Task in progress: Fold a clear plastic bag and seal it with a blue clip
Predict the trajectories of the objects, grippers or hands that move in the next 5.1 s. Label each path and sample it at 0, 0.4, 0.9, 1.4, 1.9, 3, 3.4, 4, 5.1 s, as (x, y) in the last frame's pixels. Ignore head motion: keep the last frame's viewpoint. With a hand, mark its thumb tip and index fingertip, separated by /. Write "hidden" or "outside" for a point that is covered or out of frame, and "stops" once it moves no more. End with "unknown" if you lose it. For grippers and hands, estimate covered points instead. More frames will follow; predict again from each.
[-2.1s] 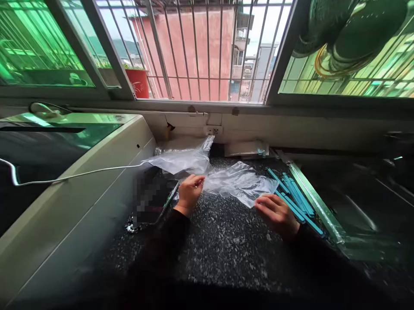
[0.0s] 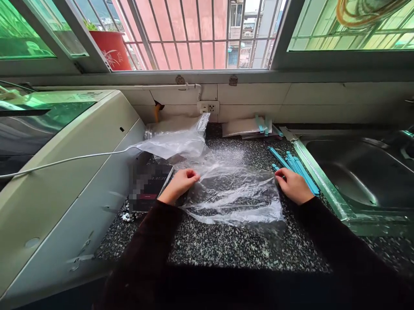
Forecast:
clear plastic bag: (233, 195) (228, 196) (237, 203) (234, 201) (244, 204) (235, 212) (225, 204) (220, 195) (216, 195)
left hand: (201, 176)/(196, 181) (195, 178)/(190, 183) (226, 240)/(231, 228) (262, 268)/(259, 237) (237, 241)/(243, 243) (201, 221)/(206, 225) (195, 192)/(196, 193) (200, 216)/(194, 196) (194, 220)/(194, 210)
right hand: (276, 175)/(274, 175) (268, 175)/(270, 177) (280, 181)/(282, 185) (277, 184)/(276, 179) (307, 216)/(305, 198) (263, 199)/(265, 201) (259, 194)/(258, 183) (245, 193)/(240, 177) (252, 196)/(243, 187)

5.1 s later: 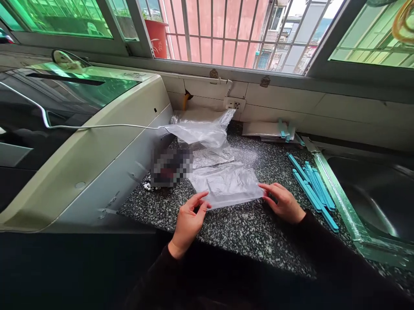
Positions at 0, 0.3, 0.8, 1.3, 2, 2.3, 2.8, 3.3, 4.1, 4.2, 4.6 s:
clear plastic bag: (230, 185) (231, 186) (233, 191) (240, 191) (238, 206) (232, 212) (243, 229) (235, 236) (223, 207) (223, 206) (221, 200)
left hand: (207, 202)/(208, 194) (211, 205)/(213, 193) (211, 205)/(214, 194) (227, 208)/(227, 211) (221, 220)/(223, 220) (210, 219)/(214, 220) (227, 235)/(234, 232) (212, 242)/(221, 243) (203, 217)/(203, 217) (202, 212)/(201, 208) (196, 216)/(191, 198)
right hand: (264, 194)/(257, 184) (259, 201)/(257, 182) (258, 208)/(261, 213) (264, 215)/(265, 220) (252, 183)/(251, 183) (239, 188)/(241, 190) (264, 213)/(270, 219) (278, 232)/(274, 229) (243, 207)/(251, 216) (243, 207)/(251, 215) (245, 203)/(248, 198)

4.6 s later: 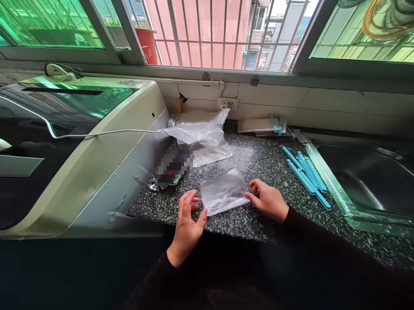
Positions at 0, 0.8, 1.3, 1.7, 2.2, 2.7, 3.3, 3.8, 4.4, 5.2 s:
clear plastic bag: (224, 192) (231, 189) (244, 180) (249, 176) (247, 182) (242, 178) (240, 176) (236, 178) stops
blue sealing clip: (292, 158) (292, 158) (292, 158) (292, 158) (292, 158) (292, 158) (292, 158) (292, 156) (256, 156) (244, 167)
left hand: (203, 208)/(197, 192) (222, 198)/(228, 198) (239, 162)/(233, 166) (246, 153)/(244, 155) (248, 165)/(246, 169) (243, 163)/(242, 167) (237, 162)/(237, 164) (237, 165)/(233, 166) (233, 164)/(236, 164) (235, 157)/(236, 170)
right hand: (247, 193)/(249, 188) (234, 196)/(235, 200) (257, 175)/(255, 178) (264, 162)/(267, 169) (265, 163)/(265, 170) (253, 179)/(252, 185) (303, 171)/(303, 175) (294, 160)/(295, 161) (267, 163)/(265, 166) (254, 170)/(255, 175)

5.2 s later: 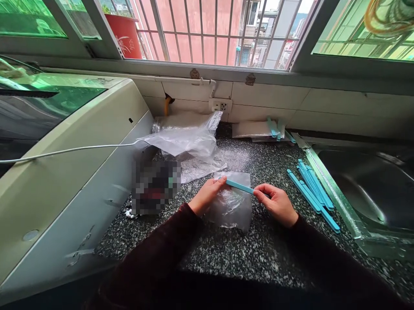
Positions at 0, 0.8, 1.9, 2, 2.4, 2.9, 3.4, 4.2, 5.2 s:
clear plastic bag: (230, 202) (228, 197) (233, 204) (233, 203) (233, 200) (227, 195) (227, 194) (225, 197) (235, 207)
blue sealing clip: (241, 188) (240, 187) (240, 187) (241, 186) (252, 185) (266, 183) (267, 184) (263, 188) (264, 188)
left hand: (229, 177)/(231, 191) (218, 170)/(223, 185) (221, 172)/(222, 186) (221, 172)/(221, 187) (218, 169)/(219, 187) (212, 165)/(213, 178) (216, 167)/(215, 180) (212, 167)/(214, 179) (237, 196)/(238, 187)
right hand: (253, 192)/(253, 196) (254, 197)/(251, 188) (255, 194)/(248, 190) (257, 193)/(250, 189) (271, 187)/(263, 185) (273, 184)/(269, 180) (266, 187)/(266, 182) (262, 190)/(261, 187) (261, 189)/(260, 186)

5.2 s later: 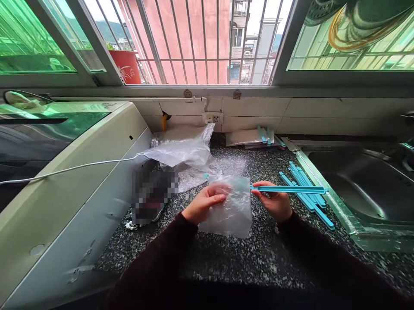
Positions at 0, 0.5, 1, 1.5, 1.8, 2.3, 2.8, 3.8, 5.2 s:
blue sealing clip: (254, 188) (254, 190) (252, 191) (254, 189) (255, 190) (239, 191) (229, 191) stops
left hand: (229, 197)/(231, 189) (228, 191)/(222, 201) (224, 187)/(222, 194) (224, 187)/(218, 196) (225, 188)/(223, 194) (225, 190)/(227, 199) (230, 195)/(233, 196) (226, 189)/(219, 199) (227, 192)/(227, 193)
right hand: (252, 190)/(252, 187) (254, 193)/(254, 189) (253, 194)/(252, 189) (259, 192)/(256, 187) (259, 193)/(259, 188) (257, 194)/(253, 190) (255, 193)/(248, 188) (247, 197)/(248, 202) (247, 197)/(247, 197)

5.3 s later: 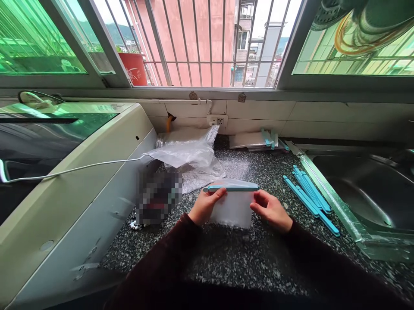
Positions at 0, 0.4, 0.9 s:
clear plastic bag: (232, 205) (232, 205) (253, 166)
blue sealing clip: (232, 188) (230, 190) (259, 154)
left hand: (226, 189)/(226, 193) (225, 188)/(227, 189) (251, 161)/(247, 166)
right hand: (248, 203)/(248, 202) (250, 200)/(252, 189) (267, 164)/(272, 166)

